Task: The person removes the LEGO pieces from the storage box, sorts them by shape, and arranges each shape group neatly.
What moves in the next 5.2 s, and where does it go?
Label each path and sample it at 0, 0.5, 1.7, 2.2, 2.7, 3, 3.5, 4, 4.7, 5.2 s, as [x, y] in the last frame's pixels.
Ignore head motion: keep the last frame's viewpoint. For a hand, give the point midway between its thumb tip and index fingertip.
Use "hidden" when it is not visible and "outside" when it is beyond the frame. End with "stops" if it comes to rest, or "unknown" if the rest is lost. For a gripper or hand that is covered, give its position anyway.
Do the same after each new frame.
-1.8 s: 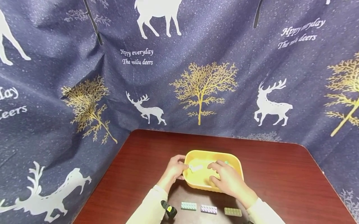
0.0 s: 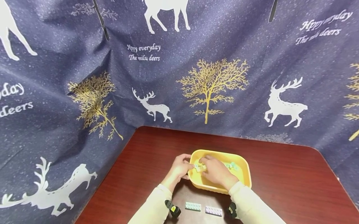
yellow-green rectangular LEGO brick: [201, 168] [202, 168] [207, 167] [212, 167] [217, 171] [222, 174] [233, 178] [243, 183] [257, 200] [262, 213]
right hand: [200, 168] [201, 170] [204, 169] [209, 168] [214, 171] [219, 174] [229, 178] [238, 183] [252, 200] [258, 215]

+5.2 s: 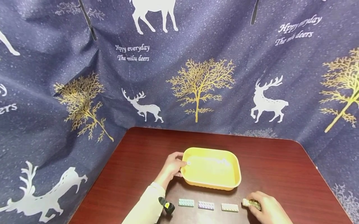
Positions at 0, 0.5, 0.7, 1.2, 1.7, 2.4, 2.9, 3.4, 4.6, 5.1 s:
right hand: [247, 206] [247, 212] [247, 213] [249, 214] [247, 196] [229, 172] [221, 166] [220, 163] stops

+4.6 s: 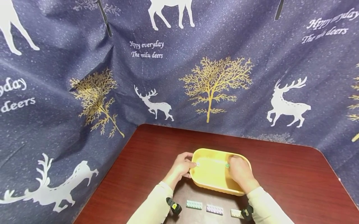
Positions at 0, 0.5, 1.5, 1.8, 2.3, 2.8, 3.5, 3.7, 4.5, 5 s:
round mint-green LEGO piece: [228, 166] [228, 165] [227, 166] [223, 170] [215, 179] [206, 190] [197, 207] [195, 211] [194, 219] [194, 220]
right hand: [231, 168] [228, 166] [225, 167] [220, 172] [212, 182] [204, 194] [193, 211] [193, 216] outside outside

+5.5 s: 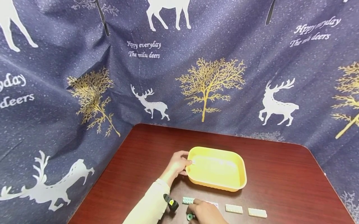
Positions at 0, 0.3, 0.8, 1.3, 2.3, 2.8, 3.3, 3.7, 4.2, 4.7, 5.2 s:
right hand: [189, 222] [190, 221] [188, 218] [193, 197] [200, 169] [198, 164] [196, 163] [194, 163] [195, 165] [197, 165] [199, 165]

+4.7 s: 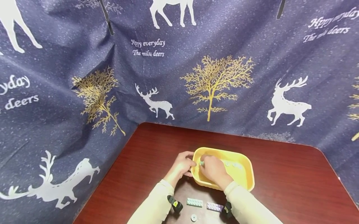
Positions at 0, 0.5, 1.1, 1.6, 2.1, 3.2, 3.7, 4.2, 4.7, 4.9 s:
round mint-green LEGO piece: [201, 163] [204, 164] [208, 172] [209, 181] [209, 192] [207, 216] [208, 219] stops
right hand: [201, 165] [204, 166] [207, 174] [208, 183] [208, 195] [206, 222] outside outside [207, 216] [211, 203]

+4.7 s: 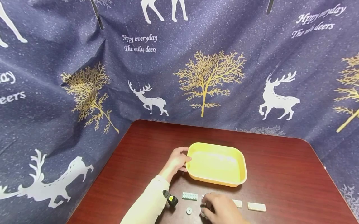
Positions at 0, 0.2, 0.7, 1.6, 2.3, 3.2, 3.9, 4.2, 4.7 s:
round mint-green LEGO piece: [228, 159] [228, 159] [228, 159] [228, 159] [221, 157] [221, 159] stops
right hand: [201, 209] [205, 197] [215, 176] [218, 159] [220, 158] [222, 162] [223, 163] [223, 161] [222, 160]

